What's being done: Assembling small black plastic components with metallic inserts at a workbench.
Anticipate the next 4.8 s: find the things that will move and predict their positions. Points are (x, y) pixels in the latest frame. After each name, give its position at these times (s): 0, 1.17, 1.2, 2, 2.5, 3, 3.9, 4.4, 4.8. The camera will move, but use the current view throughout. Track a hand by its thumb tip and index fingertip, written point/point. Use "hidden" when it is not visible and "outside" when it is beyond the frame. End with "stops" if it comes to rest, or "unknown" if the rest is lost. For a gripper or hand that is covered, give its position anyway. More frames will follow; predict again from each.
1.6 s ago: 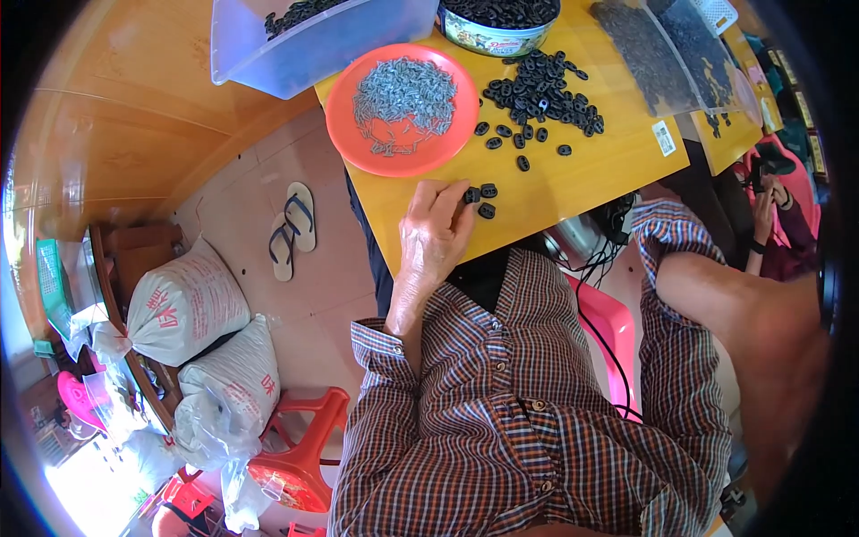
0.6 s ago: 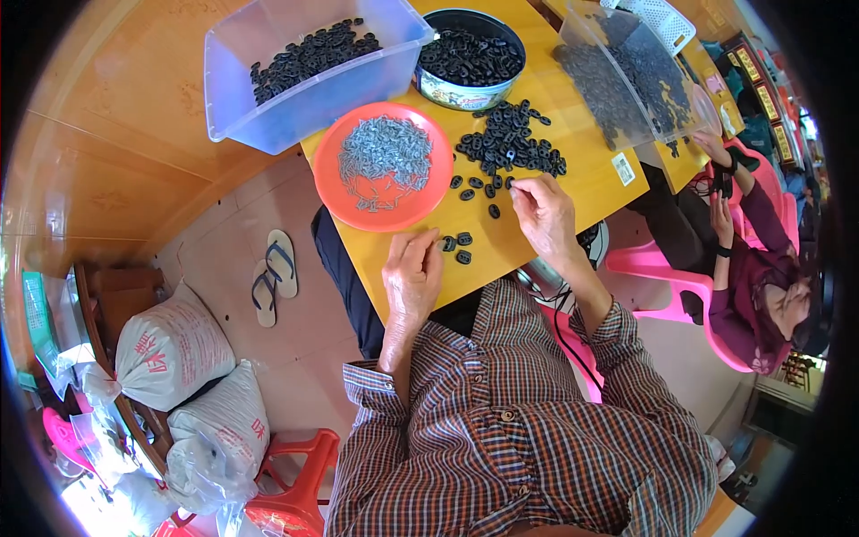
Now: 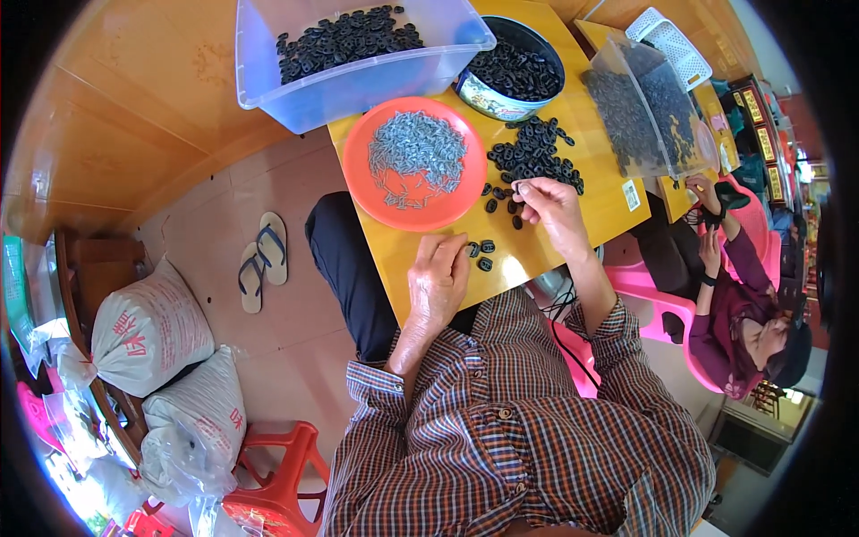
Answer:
black plastic buckle frame: (517, 185) (478, 248) (477, 249) (485, 247) (478, 242) (486, 236) (487, 228) stops
left hand: (462, 251)/(462, 238) (469, 253)/(472, 246) (468, 253)/(473, 245) (467, 249)/(473, 252) (467, 243)/(471, 244) (450, 229)/(446, 224) (429, 203)/(428, 197) (430, 220)/(438, 202) (450, 221)/(447, 208)
right hand: (523, 187)/(518, 185) (487, 251)/(482, 251) (488, 251)/(483, 252) (497, 250)/(495, 244) (491, 251)/(493, 244) (494, 240)/(495, 245) (495, 232)/(496, 237) stops

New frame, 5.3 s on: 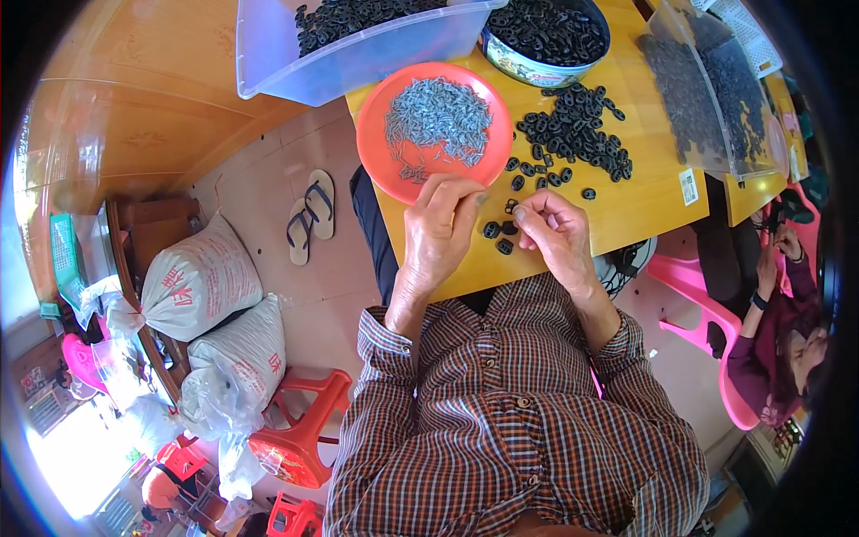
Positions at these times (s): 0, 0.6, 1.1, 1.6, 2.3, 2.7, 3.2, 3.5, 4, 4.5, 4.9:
black plastic buckle frame: (511, 207) (501, 215) (500, 216) (497, 223) (506, 214) (500, 215) (504, 222) (510, 227) (574, 191) (576, 192) (569, 198)
small metal pin: (486, 193) (492, 213) (494, 215) (494, 222) (498, 212) hidden hidden hidden hidden hidden (560, 196)
left hand: (476, 197)/(476, 189) (481, 215)/(481, 202) (483, 219)/(481, 199) (484, 225)/(485, 212) (486, 213)/(492, 210) (487, 211)/(487, 217) (493, 223)/(492, 225) (501, 228)/(500, 233) (519, 210)/(515, 204) (539, 219)/(543, 211) (532, 204)/(535, 190)
right hand: (520, 212)/(519, 219) (511, 219)/(510, 226) (508, 224)/(512, 228) (509, 229)/(516, 230) (513, 223)/(516, 227) (510, 223)/(515, 225) (512, 228)/(514, 236) (519, 235)/(524, 243) (578, 196)/(578, 206) (584, 197)/(582, 208) (575, 203)/(574, 214)

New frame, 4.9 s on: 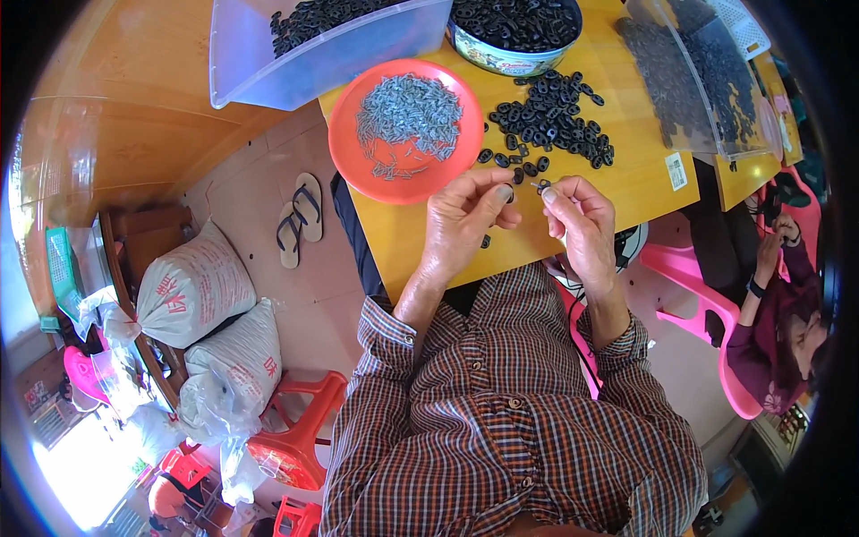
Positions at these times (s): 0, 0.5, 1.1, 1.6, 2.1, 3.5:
black plastic buckle frame: (544, 187) (519, 193) (509, 194) (504, 195) (502, 199) (494, 205)
small metal pin: (534, 185) (510, 191) (498, 194) (494, 194) (494, 199) hidden
black oval plastic piece: (510, 196) (492, 196) (483, 198) (480, 195) (482, 197) (483, 205)
left hand: (506, 196)/(509, 180) (492, 212)/(492, 180) (474, 199)/(483, 186) (481, 208)/(480, 176) (482, 211)/(481, 180) (485, 219)/(486, 189)
right hand: (550, 192)/(550, 203) (528, 199)/(526, 206) (518, 201)/(518, 209) (510, 201)/(512, 209) (509, 204)/(509, 209) (501, 211)/(505, 216)

